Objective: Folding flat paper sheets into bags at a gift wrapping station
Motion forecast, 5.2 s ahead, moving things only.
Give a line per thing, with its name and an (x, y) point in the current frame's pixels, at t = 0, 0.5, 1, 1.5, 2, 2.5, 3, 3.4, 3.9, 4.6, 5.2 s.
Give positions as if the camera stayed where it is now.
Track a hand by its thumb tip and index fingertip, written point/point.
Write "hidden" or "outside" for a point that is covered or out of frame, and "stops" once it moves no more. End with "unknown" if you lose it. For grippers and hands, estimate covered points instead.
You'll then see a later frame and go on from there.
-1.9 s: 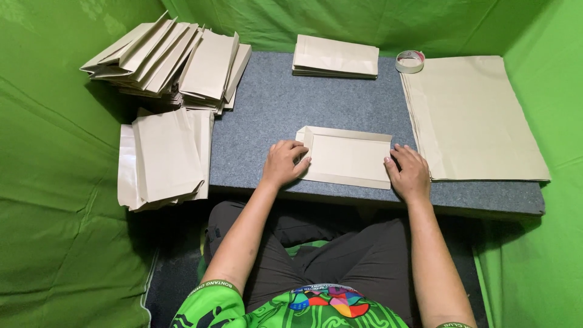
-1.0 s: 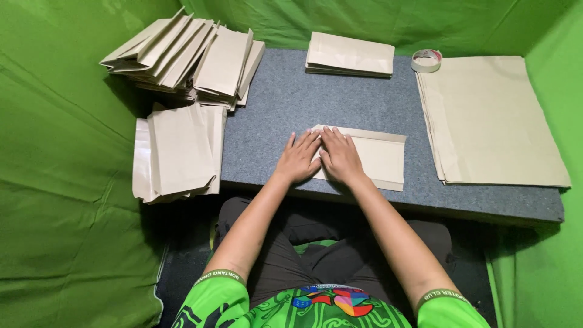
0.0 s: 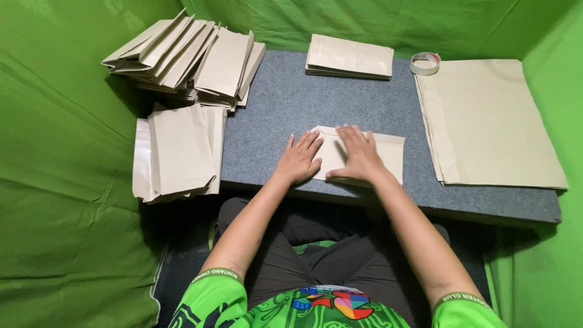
left hand: (321, 161)/(323, 140) (321, 162)/(322, 140) (321, 161)/(322, 140) (320, 161)/(310, 137) (318, 157)/(309, 140) (320, 158)/(310, 146) (315, 155)/(309, 142) (306, 152)/(305, 137) (300, 152)/(307, 146) stops
right hand: (324, 177)/(337, 129) (353, 184)/(359, 134) (390, 189)/(405, 144) (386, 175)/(401, 164) (382, 176)/(395, 167) (379, 181)/(394, 171) (384, 174)/(392, 169) (387, 173)/(394, 164) (383, 180)/(392, 168) (390, 175)/(399, 166) (388, 172)/(398, 163)

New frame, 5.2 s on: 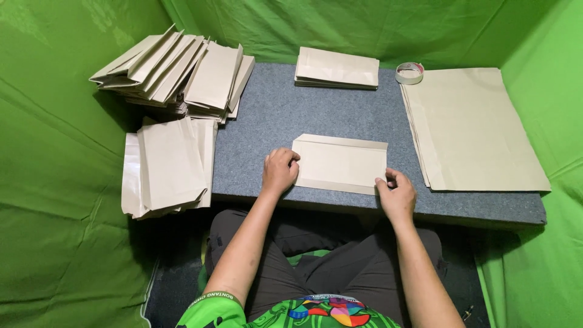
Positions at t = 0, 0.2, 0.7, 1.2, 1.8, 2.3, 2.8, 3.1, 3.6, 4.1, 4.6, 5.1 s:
right hand: (378, 181)/(387, 171) (378, 182)/(386, 172) (380, 185)/(389, 173) (385, 174)/(393, 167) (380, 175)/(387, 175) (382, 174)/(386, 175) (386, 174)/(388, 175) (386, 174)/(388, 174) (378, 175)/(386, 173) (389, 180)/(408, 158) (386, 178)/(398, 159) (386, 178)/(399, 162)

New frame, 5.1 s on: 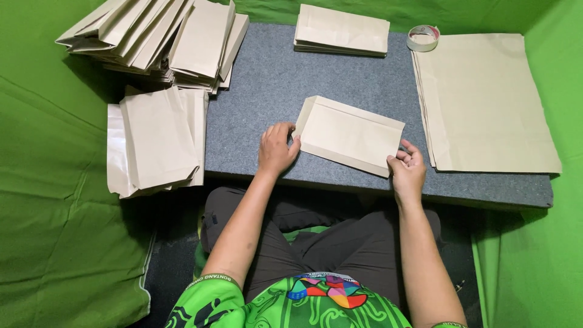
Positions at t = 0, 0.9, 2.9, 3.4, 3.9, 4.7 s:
beige folded paper bag: (349, 136) (349, 136) (359, 143) stops
left hand: (298, 138)/(293, 130) (298, 139)/(294, 130) (177, 184)/(187, 85) (199, 208)/(183, 100) (335, 157)/(324, 115) (315, 176)/(306, 154)

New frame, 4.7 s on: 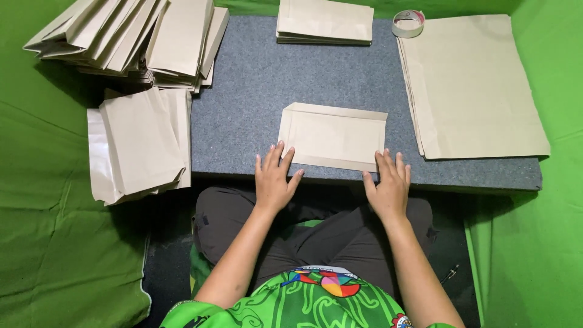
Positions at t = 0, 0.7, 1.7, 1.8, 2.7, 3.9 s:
beige folded paper bag: (332, 138) (332, 138) (327, 141) (328, 141) (320, 123) (297, 124)
left hand: (303, 171)/(293, 150) (301, 176)/(291, 152) (300, 174)/(289, 152) (300, 171)/(289, 149) (319, 161)/(315, 150) (285, 165)/(270, 150)
right hand: (364, 174)/(376, 155) (363, 175)/(373, 155) (376, 159)/(391, 149) (372, 158)/(387, 144) (354, 150)/(357, 140) (349, 108)/(360, 93)

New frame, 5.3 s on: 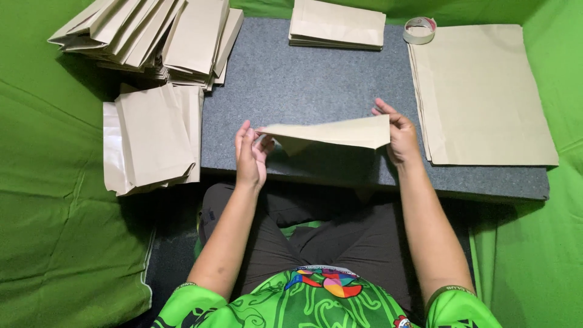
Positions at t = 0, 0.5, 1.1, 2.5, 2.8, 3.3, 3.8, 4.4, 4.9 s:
beige folded paper bag: (323, 135) (321, 116) (313, 130) (321, 140) (328, 137) (332, 135) (333, 134) (325, 132) (321, 124)
left hand: (253, 131)/(249, 123) (272, 141)/(261, 125) (287, 159)/(268, 132) (287, 158)/(267, 142) (296, 164)/(272, 130) (297, 168)/(293, 142) (297, 172)/(299, 150) (289, 164)/(289, 138) (288, 157)/(286, 136)
right hand: (376, 125)/(381, 120) (382, 116)/(378, 106) (362, 144)/(366, 134) (377, 150)/(378, 147) (383, 149)/(388, 142) (388, 149)/(386, 143) (388, 149)/(385, 143) (374, 152)/(374, 145) (363, 155)/(368, 145)

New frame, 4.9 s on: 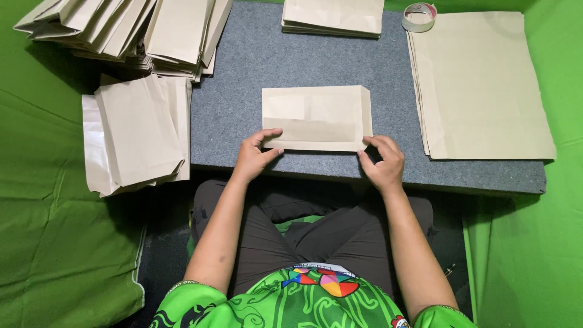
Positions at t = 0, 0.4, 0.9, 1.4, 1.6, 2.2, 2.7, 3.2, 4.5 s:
beige folded paper bag: (317, 118) (315, 122) (317, 120) (320, 119) (319, 121) (316, 123) (316, 125) (312, 125) (327, 127)
left hand: (282, 152)/(280, 131) (281, 151)/(278, 130) (281, 151)/(278, 129) (284, 151)/(282, 130) (284, 151)/(281, 131) (279, 147)/(276, 127) (279, 148)/(271, 122) (281, 145)/(271, 123) (296, 158)/(293, 127)
right hand: (360, 150)/(365, 139) (359, 152)/(368, 134) (356, 156)/(366, 133) (360, 155)/(370, 133) (359, 158)/(369, 134) (360, 156)/(368, 137) (371, 149)/(365, 139) (359, 152)/(358, 143) (335, 152)/(337, 142)

